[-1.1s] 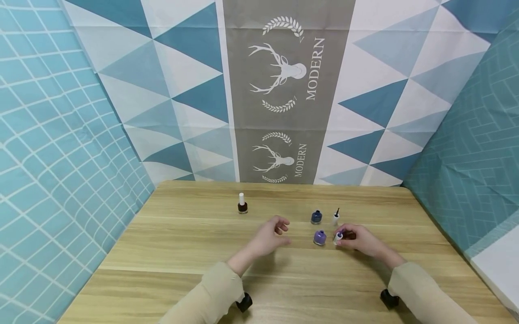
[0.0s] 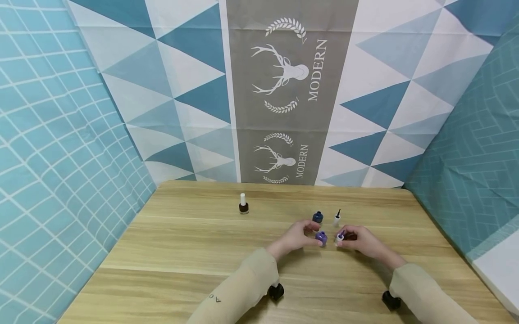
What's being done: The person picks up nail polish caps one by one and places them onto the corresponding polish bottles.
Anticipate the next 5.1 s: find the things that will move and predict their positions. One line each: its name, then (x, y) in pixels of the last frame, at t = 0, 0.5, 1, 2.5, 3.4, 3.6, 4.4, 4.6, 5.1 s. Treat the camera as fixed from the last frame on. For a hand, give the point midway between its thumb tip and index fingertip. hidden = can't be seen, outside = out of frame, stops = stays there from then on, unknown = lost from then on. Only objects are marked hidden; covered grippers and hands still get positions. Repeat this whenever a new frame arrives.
purple nail polish bottle: (321, 238) (321, 239) (322, 238) (295, 230) (280, 226) (280, 225) (287, 226) stops
white cap with purple brush: (339, 238) (339, 239) (339, 238) (340, 224) (337, 214) (335, 210) (323, 204) (321, 206) (318, 208)
left hand: (318, 237) (320, 240) (319, 241) (293, 233) (277, 229) (278, 229) (284, 229) stops
right hand: (334, 242) (334, 242) (333, 242) (335, 232) (330, 222) (328, 217) (318, 211) stops

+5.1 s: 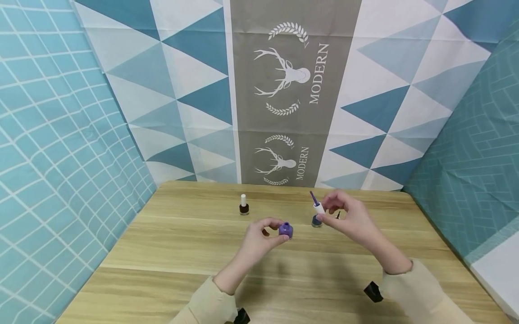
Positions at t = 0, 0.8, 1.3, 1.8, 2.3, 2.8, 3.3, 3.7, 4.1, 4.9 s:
purple nail polish bottle: (285, 230) (286, 229) (287, 226) (286, 226) (287, 226) (288, 226) (290, 227) (291, 227) (292, 228) (297, 230)
white cap with purple brush: (319, 209) (318, 210) (317, 206) (315, 206) (314, 208) (312, 210) (309, 213) (307, 216) (306, 217) (303, 216)
left hand: (283, 233) (284, 231) (285, 229) (285, 229) (286, 228) (287, 229) (290, 229) (291, 230) stops
right hand: (317, 212) (311, 211) (310, 209) (309, 209) (307, 212) (303, 214) (301, 218) (300, 221) stops

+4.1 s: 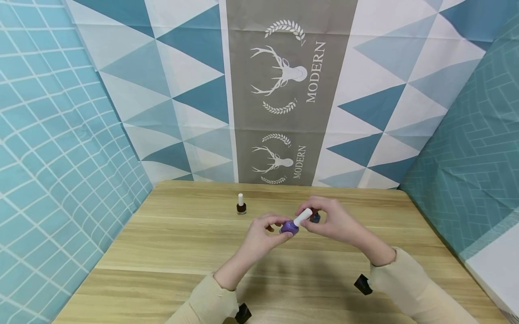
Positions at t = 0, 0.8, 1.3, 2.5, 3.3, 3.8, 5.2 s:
right hand: (296, 222) (293, 222) (296, 220) (291, 210) stops

